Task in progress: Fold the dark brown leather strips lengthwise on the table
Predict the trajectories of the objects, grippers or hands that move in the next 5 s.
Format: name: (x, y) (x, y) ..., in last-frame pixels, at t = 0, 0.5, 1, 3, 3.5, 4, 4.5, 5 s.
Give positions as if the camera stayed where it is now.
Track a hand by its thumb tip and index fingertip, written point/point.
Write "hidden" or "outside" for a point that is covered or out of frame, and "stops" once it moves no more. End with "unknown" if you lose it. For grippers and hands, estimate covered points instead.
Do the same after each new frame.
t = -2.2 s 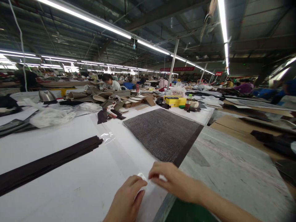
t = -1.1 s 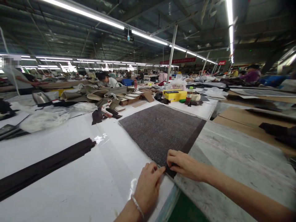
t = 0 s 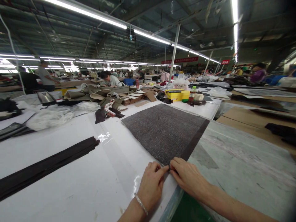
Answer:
dark brown leather strip: (195, 141) (195, 140) (195, 140) hidden (214, 118) (197, 120) (167, 124) outside
left hand: (161, 177)/(171, 168) (163, 177)/(171, 168) (167, 182)/(176, 171) (174, 186)/(179, 172) (173, 188)/(177, 174) (173, 189)/(176, 175) (97, 189)/(106, 170) outside
right hand: (173, 169)/(173, 172) (180, 166)/(178, 170) (180, 165)/(179, 170) unknown

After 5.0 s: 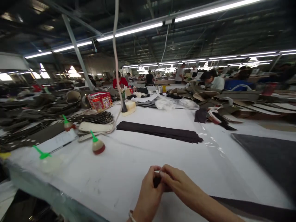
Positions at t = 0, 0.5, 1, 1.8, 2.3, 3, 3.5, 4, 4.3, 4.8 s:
dark brown leather strip: (245, 207) (239, 203) (207, 198) hidden hidden (140, 182) (154, 181) (148, 178) stops
left hand: (167, 181)/(164, 171) (146, 176)/(145, 172) (139, 184)/(138, 161) unknown
right hand: (161, 172)/(161, 179) (149, 174)/(145, 166) (149, 166)/(143, 162) unknown

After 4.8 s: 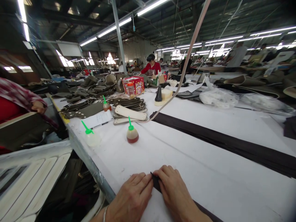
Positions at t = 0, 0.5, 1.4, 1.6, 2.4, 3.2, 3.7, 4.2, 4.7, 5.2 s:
dark brown leather strip: (212, 216) (215, 218) (207, 212) (205, 210) (211, 215) outside outside outside outside outside
left hand: (148, 193)/(155, 182) (148, 191)/(154, 181) (146, 190)/(153, 180) (145, 190)/(153, 179) (144, 188)/(149, 184) (149, 185)/(159, 179) (153, 196)/(164, 184) (155, 194)/(167, 186) (192, 216)/(204, 211) (187, 217)/(206, 212)
right hand: (163, 179)/(152, 176) (165, 185)/(153, 176) (163, 188)/(152, 173) (163, 188)/(151, 172) (165, 185)/(156, 181) (173, 194)/(165, 192) (182, 202)/(173, 196) (205, 219)/(194, 214) outside outside

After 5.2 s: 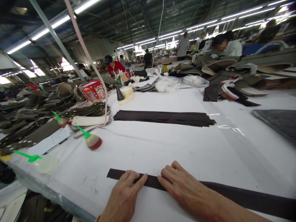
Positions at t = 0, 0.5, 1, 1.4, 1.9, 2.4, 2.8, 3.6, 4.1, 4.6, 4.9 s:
dark brown leather strip: (206, 187) (215, 189) (213, 193) (202, 192) (195, 191) (201, 194) (205, 195) (199, 198) (202, 200) (195, 196) (199, 197)
left hand: (134, 186)/(148, 175) (134, 187)/(154, 176) (144, 187)/(162, 179) (148, 184)/(163, 181) (180, 195)/(194, 185) (177, 195)/(195, 184) (178, 194)/(200, 186) (182, 194)/(197, 187) (184, 198)/(200, 190) (186, 204)/(207, 194) (190, 201)/(208, 193)
right hand: (167, 184)/(165, 188) (181, 185)/(175, 188) (190, 188)/(181, 189) (202, 191)/(192, 192) (204, 193)/(198, 192) (221, 197)/(220, 203) (237, 202)/(231, 204) (215, 203)/(208, 203) (227, 209)/(218, 209) (251, 220)/(234, 216) (257, 221)/(241, 218)

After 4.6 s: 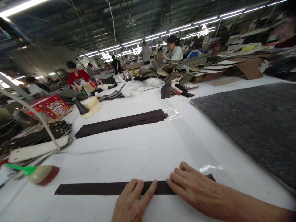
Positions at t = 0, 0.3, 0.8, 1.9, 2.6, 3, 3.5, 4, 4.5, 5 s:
dark brown leather strip: (146, 187) (148, 186) (140, 189) (146, 189) (147, 189) (143, 189) (145, 188) (137, 189) (134, 192) (137, 191)
left hand: (142, 197)/(155, 180) (143, 194)/(155, 179) (163, 202)/(170, 191) (165, 201)/(171, 194) (146, 194)/(157, 184) (146, 195)/(159, 182) (145, 195)/(162, 180) (150, 194)/(167, 180) (160, 193)/(170, 182) (163, 193)/(176, 182)
right hand: (178, 186)/(172, 189) (181, 186)/(175, 188) (181, 184)/(175, 185) (162, 175)/(163, 182) (170, 184)/(166, 186) (175, 181)/(171, 186) (180, 186)/(175, 187) (187, 186)/(180, 187) (196, 185)/(189, 186) (204, 185)/(197, 186)

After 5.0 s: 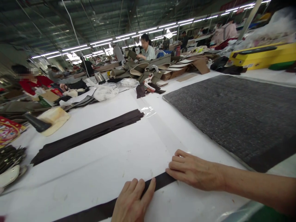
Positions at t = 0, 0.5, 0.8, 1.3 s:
dark brown leather strip: (112, 207) (118, 206) (124, 203) (130, 198)
left hand: (142, 196)/(153, 180) (146, 192)/(159, 177) (150, 187)/(162, 176) (160, 187)/(166, 178)
right hand: (174, 174)/(170, 177) (186, 171)/(179, 172) (190, 170)/(184, 171) (194, 168)/(187, 170)

